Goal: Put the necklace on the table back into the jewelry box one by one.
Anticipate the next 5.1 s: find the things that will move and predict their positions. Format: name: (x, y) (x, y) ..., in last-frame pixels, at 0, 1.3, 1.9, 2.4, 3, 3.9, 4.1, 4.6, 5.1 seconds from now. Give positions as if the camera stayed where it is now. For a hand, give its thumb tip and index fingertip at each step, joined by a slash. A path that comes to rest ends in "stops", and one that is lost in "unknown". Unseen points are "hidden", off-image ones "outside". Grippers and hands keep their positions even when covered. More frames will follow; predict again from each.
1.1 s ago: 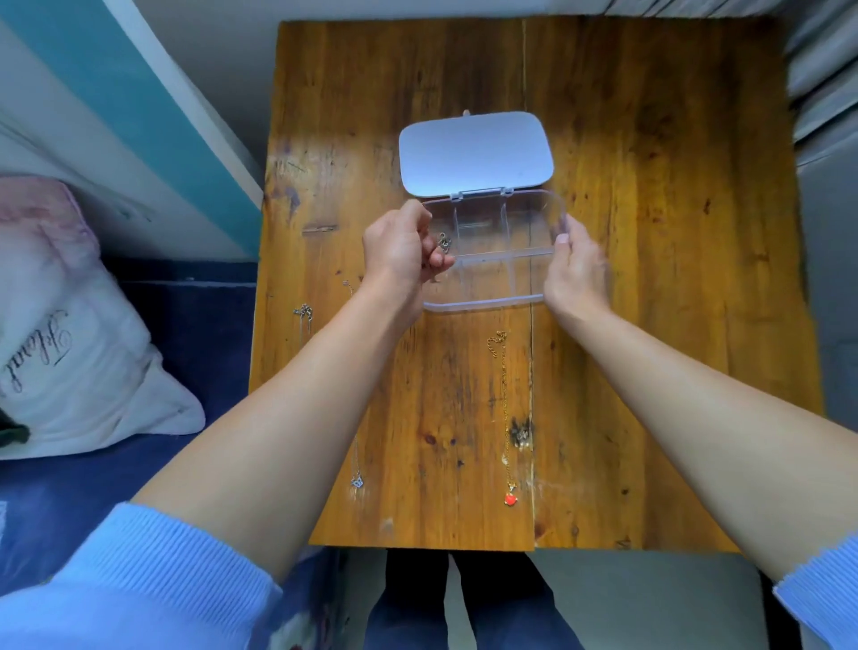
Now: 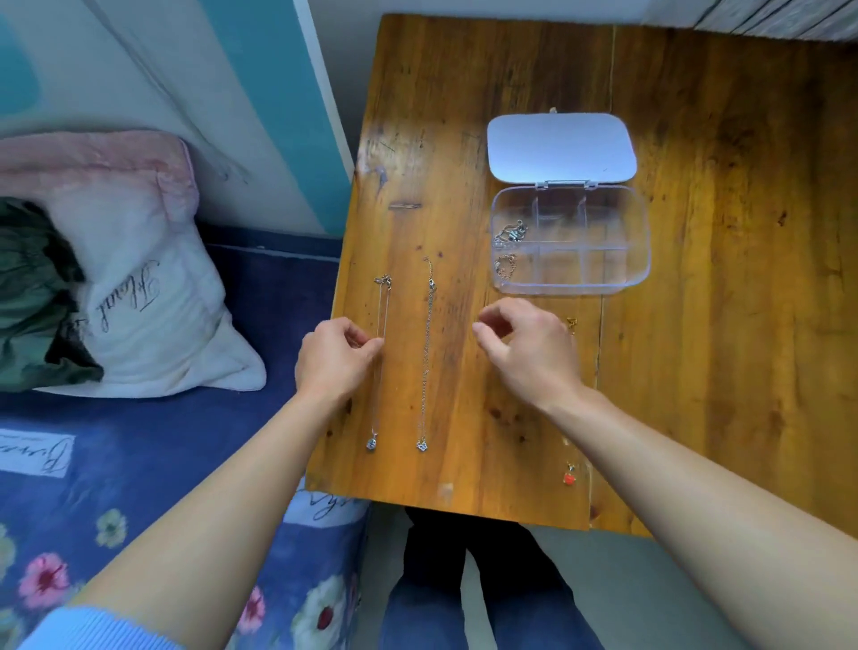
gold necklace with red pendant: (570, 449) (570, 449) (570, 449) (570, 449) (570, 449) (570, 449) (570, 449) (586, 404) (696, 399)
silver necklace with round pendant: (379, 362) (379, 362) (376, 364) (456, 295) (569, 197) (557, 233) stops
thin silver necklace with small pendant: (426, 365) (489, 290) (561, 267) (553, 286) stops
left hand: (382, 334)/(369, 344) (371, 349)/(367, 356) (378, 355)/(367, 371) (427, 300)/(429, 313) (567, 162)/(577, 156) (599, 239)/(596, 245) (579, 325)/(574, 326) (573, 326)/(564, 333) (616, 323)/(621, 318)
right hand: (476, 322)/(478, 320) (547, 222)/(551, 240) (571, 228)/(567, 231) (636, 245)/(654, 218) (639, 267)/(643, 246) (643, 274)/(647, 256) (625, 376)/(627, 371) (561, 473)/(573, 480) (712, 464)/(718, 459)

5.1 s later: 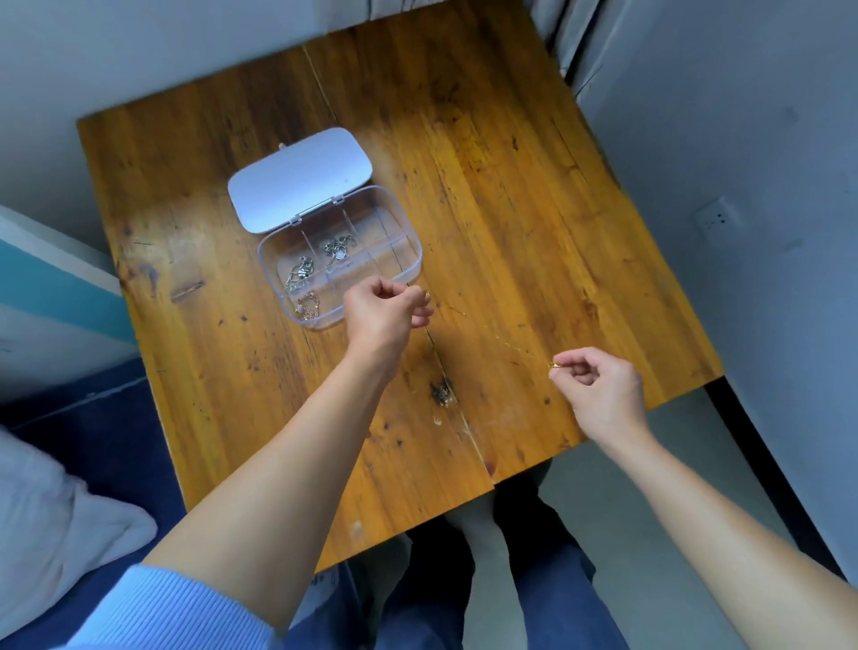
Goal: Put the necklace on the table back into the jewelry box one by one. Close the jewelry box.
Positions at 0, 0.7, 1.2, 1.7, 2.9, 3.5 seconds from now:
clear jewelry box with white lid: (328, 233) (328, 233) (328, 233) (328, 233) (346, 255) (349, 256)
gold necklace with red pendant: (489, 335) (612, 259) (620, 255) (579, 240) stops
left hand: (413, 301)/(407, 297) (558, 176)/(572, 175) (549, 182)/(544, 178) (306, 247)/(309, 249) (256, 277)/(286, 279) (314, 250)/(262, 235)
right hand: (552, 373)/(552, 367) (624, 332)/(632, 330) (628, 328)/(639, 324) (461, 226)/(465, 228) (406, 203)/(382, 183) (430, 259)/(395, 214)

